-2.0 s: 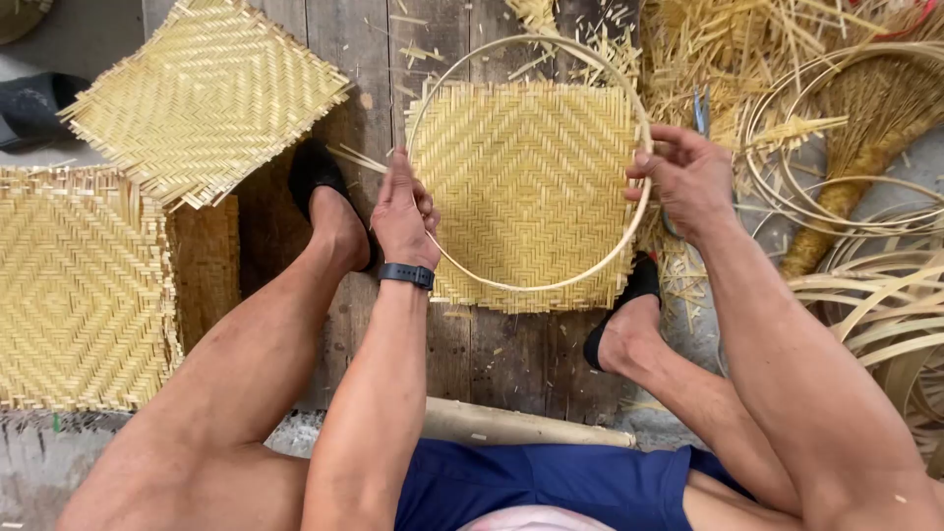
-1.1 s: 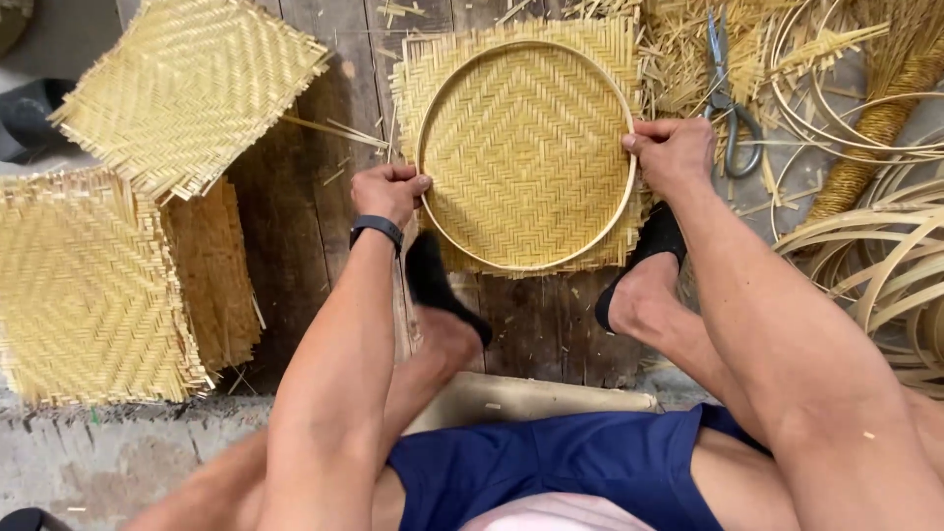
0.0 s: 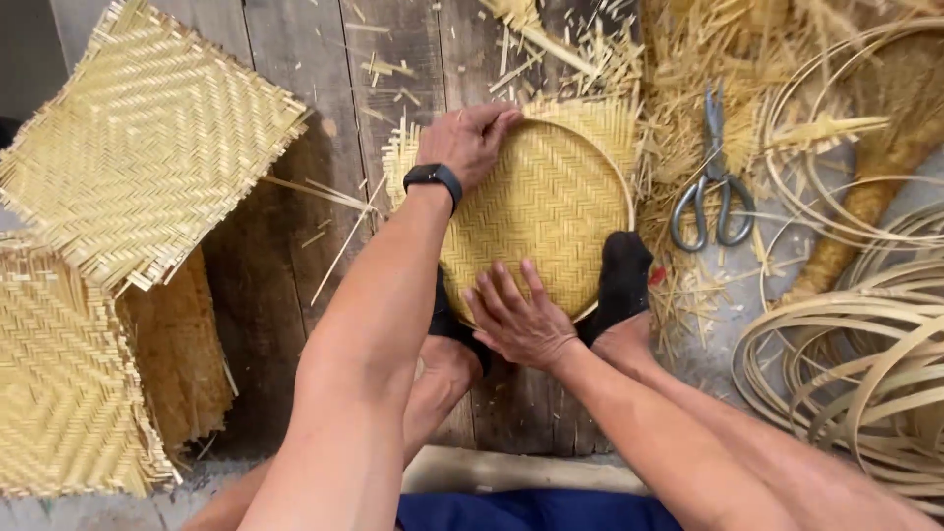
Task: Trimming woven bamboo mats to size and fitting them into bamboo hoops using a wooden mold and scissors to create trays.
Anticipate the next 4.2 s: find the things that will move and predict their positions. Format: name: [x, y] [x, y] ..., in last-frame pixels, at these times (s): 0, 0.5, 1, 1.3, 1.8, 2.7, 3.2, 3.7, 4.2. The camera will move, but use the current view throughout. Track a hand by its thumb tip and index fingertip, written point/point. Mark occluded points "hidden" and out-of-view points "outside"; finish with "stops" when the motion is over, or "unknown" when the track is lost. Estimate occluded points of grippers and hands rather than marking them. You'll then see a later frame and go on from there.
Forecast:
thin bamboo hoop: [528, 224] [522, 232] [518, 239] [512, 239] [515, 235] [523, 255] [507, 224] [541, 226] [527, 229]
woven bamboo mat: [525, 218] [521, 234] [518, 240] [512, 239] [515, 235] [523, 255] [507, 224] [538, 219] [526, 224]
left hand: [513, 113]/[513, 111] [508, 125]/[502, 128] [504, 122]/[496, 137] [481, 112]/[484, 141] [426, 152]/[420, 190] [373, 208]/[357, 199] [370, 205]/[384, 213] [443, 236]/[437, 226] [442, 236]/[410, 225]
right hand: [476, 335]/[468, 288] [530, 130]/[527, 126] [581, 137]/[584, 179] [537, 104]/[539, 81] [489, 120]/[511, 149] [704, 215]/[742, 207] [637, 184]/[591, 199] [621, 226]/[617, 222] [660, 207]/[669, 210]

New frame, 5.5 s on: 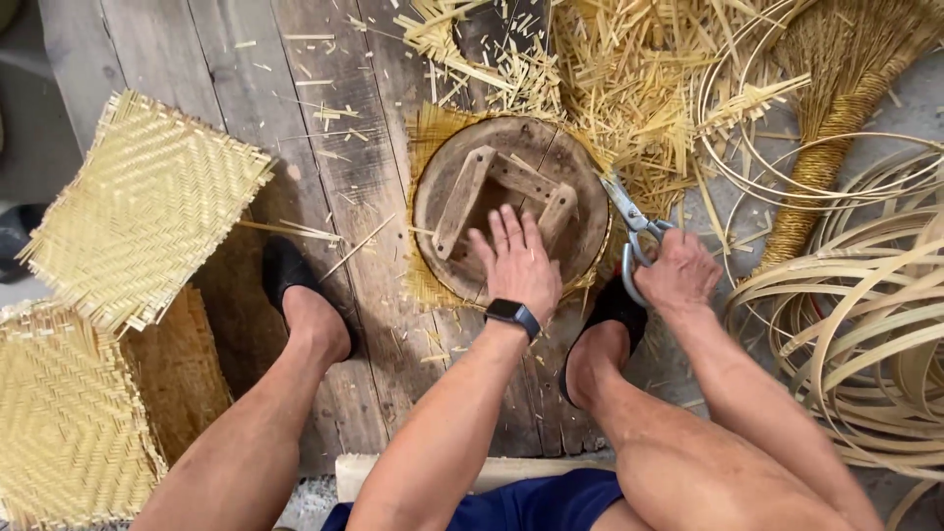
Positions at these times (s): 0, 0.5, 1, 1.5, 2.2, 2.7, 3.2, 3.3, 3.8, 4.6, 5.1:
thin bamboo hoop: [510, 212] [510, 213] [504, 214] [504, 234] [502, 238] [502, 236] [504, 240] [500, 248] [496, 241] [501, 244] [488, 244]
woven bamboo mat: [507, 209] [506, 210] [499, 209] [500, 228] [499, 233] [499, 233] [501, 237] [499, 243] [495, 236] [501, 242] hidden
round wooden mold: [510, 212] [510, 214] [503, 215] [503, 235] [501, 238] [501, 237] [502, 241] [499, 249] [495, 242] [499, 246] [487, 247]
metal scissors: [636, 226] [646, 200] [650, 181] [625, 194] [604, 181] [593, 172] [586, 175] [597, 187] [591, 184] [586, 179] [577, 188]
left hand: [543, 263]/[522, 210] [530, 271]/[537, 202] [503, 295]/[536, 228] [529, 297]/[522, 224] [543, 293]/[517, 221] [526, 309]/[523, 233] [496, 308]/[524, 247] [487, 311]/[519, 252] [552, 262]/[494, 208] [531, 316]/[527, 237] [564, 234]/[486, 215]
right hand: [645, 248]/[669, 243] [667, 206]/[681, 205] [663, 202]/[687, 202] [655, 205]/[669, 203] [606, 196]/[645, 177] [617, 195]/[642, 170] [609, 201]/[641, 182] [622, 210]/[654, 199] [619, 206]/[639, 199] [596, 204]/[633, 187] [586, 208]/[628, 184]

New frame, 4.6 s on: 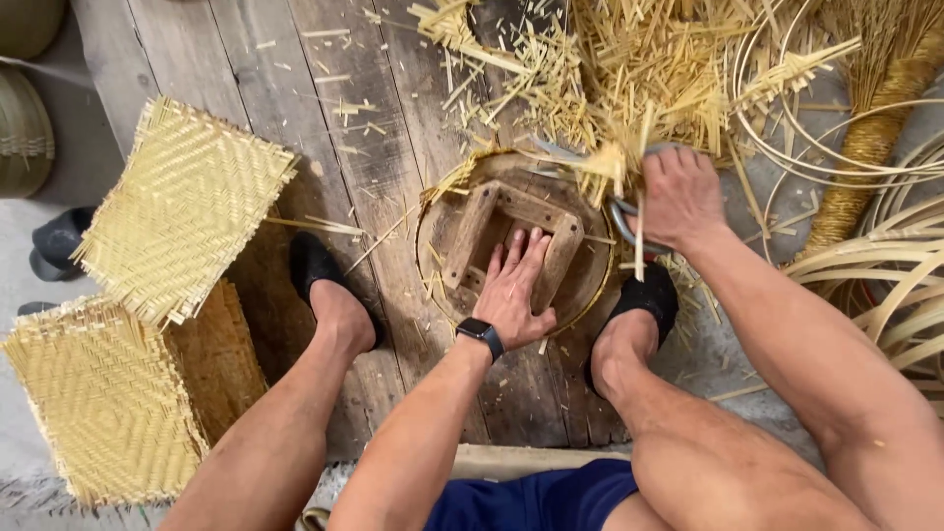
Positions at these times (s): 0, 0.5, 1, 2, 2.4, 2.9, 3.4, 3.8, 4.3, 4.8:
thin bamboo hoop: [515, 245] [503, 245] [506, 247] [508, 245] [498, 253] [493, 261] [493, 266] [492, 268] [492, 276] [509, 272]
round wooden mold: [515, 246] [503, 247] [506, 247] [508, 248] [498, 254] [493, 263] [493, 269] [492, 270] [491, 279] [510, 276]
metal scissors: [605, 171] [595, 181] [598, 179] [591, 171] [613, 178] [631, 176] [619, 183] [722, 253] outside [680, 167]
pile of bamboo scraps: [652, 74] [652, 74] [652, 74] [652, 74] [652, 74] [652, 74] [652, 74] [652, 74] outside [723, 12]
left hand: [550, 316]/[543, 237] [582, 230]/[502, 214] [582, 261]/[516, 212] [557, 314]/[535, 238] [518, 332]/[527, 256] [473, 340]/[519, 288] [471, 335]/[513, 299] [470, 347]/[514, 302] [473, 355]/[512, 313] [518, 175]/[519, 164]
right hand: [618, 196]/[658, 176] [607, 201]/[652, 173] [611, 199]/[649, 177] [611, 197]/[641, 162] [632, 206]/[662, 177] [642, 200]/[672, 193] [638, 202]/[657, 202] [742, 273]/[760, 259] [714, 9]/[762, 24] [672, 215]/[681, 200]

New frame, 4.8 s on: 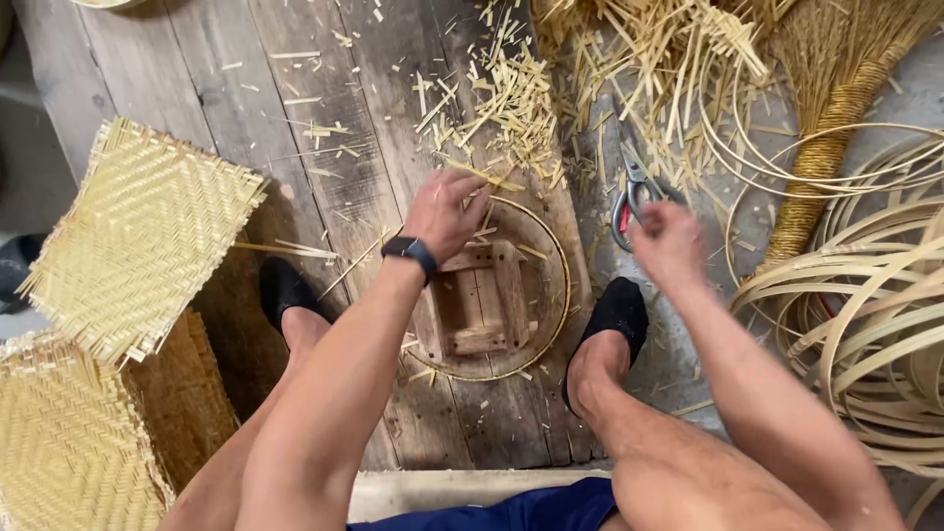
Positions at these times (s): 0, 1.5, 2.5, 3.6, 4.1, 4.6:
thin bamboo hoop: [475, 288] [483, 287] [474, 253] outside hidden hidden
round wooden mold: [476, 292] [483, 289] [480, 249] [658, 222] [485, 232] [469, 225]
woven bamboo mat: [143, 237] [143, 237] [143, 237] [143, 237] [143, 237] [141, 217]
left hand: [482, 191]/[483, 180] [400, 313]/[400, 312] [428, 310]/[422, 313] [386, 156]/[379, 156] [398, 251]/[403, 255] [177, 241]/[195, 261]
right hand: [634, 229]/[642, 215] [566, 290]/[576, 283] [551, 255]/[568, 227] [721, 254]/[682, 205] [565, 232]/[537, 222] [580, 263]/[573, 253]

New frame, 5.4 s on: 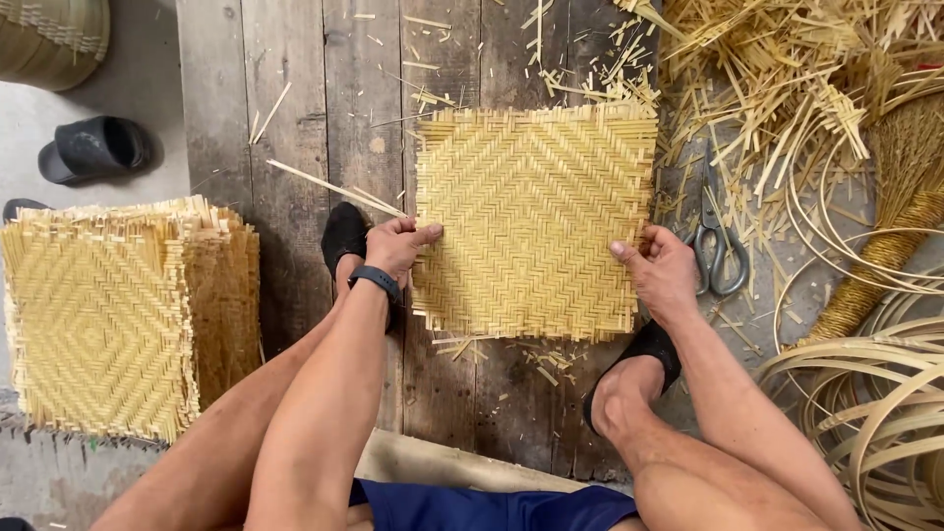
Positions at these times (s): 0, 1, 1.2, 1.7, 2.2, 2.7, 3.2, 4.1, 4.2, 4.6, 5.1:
woven bamboo mat: [533, 221] [532, 208] [533, 211] [505, 214] [528, 215] stops
thin bamboo hoop: hidden hidden hidden hidden [921, 209] [631, 178] [559, 293] [514, 207] [521, 216] [521, 211] [531, 210]
left hand: [436, 226]/[425, 230] [440, 232]/[423, 220] [438, 235]/[418, 226] [430, 235]/[413, 224] [736, 287]/[750, 198] [386, 211]/[414, 226] [380, 178]/[392, 220] [351, 193]/[375, 174] [387, 203]/[398, 185] [427, 222]/[416, 202] [432, 209]/[424, 193]
right hand: [614, 245]/[625, 231] [530, 275]/[530, 227] [531, 275]/[532, 226] [849, 259]/[864, 251] outside outside/[854, 177] [739, 248]/[708, 212] [673, 224]/[687, 166] [656, 209]/[668, 180] [630, 216]/[643, 185] [641, 201]/[649, 194]

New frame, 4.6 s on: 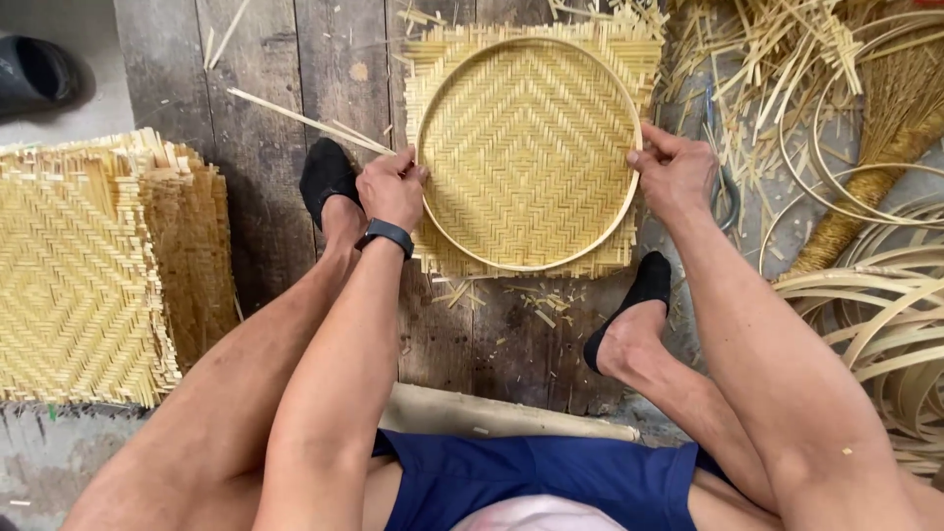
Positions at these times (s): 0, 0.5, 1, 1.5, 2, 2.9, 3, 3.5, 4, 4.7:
woven bamboo mat: [528, 148] [528, 148] [528, 148] [528, 148] [553, 112] [536, 151] [539, 156] [533, 155] [539, 165] [522, 178]
thin bamboo hoop: [528, 153] [537, 152] [539, 155] [534, 163] [550, 124] [536, 153] [539, 159] [532, 163] [538, 170] [522, 181]
left hand: [422, 171]/[411, 150] [427, 157]/[417, 141] [434, 170]/[432, 157] [434, 155]/[422, 149] [542, 19]/[540, 18] [536, 41]/[526, 59] [534, 36]/[527, 59] [455, 72]/[454, 106] [405, 138]/[375, 124] [410, 156]/[423, 171]
right hand: [633, 159]/[645, 127] [641, 146]/[648, 139] [642, 160]/[652, 154] [638, 163]/[649, 153] [498, 246]/[499, 192] [613, 75]/[613, 118] [615, 73]/[618, 118] [476, 261]/[475, 211] [622, 148]/[633, 152] [644, 147]/[620, 168]

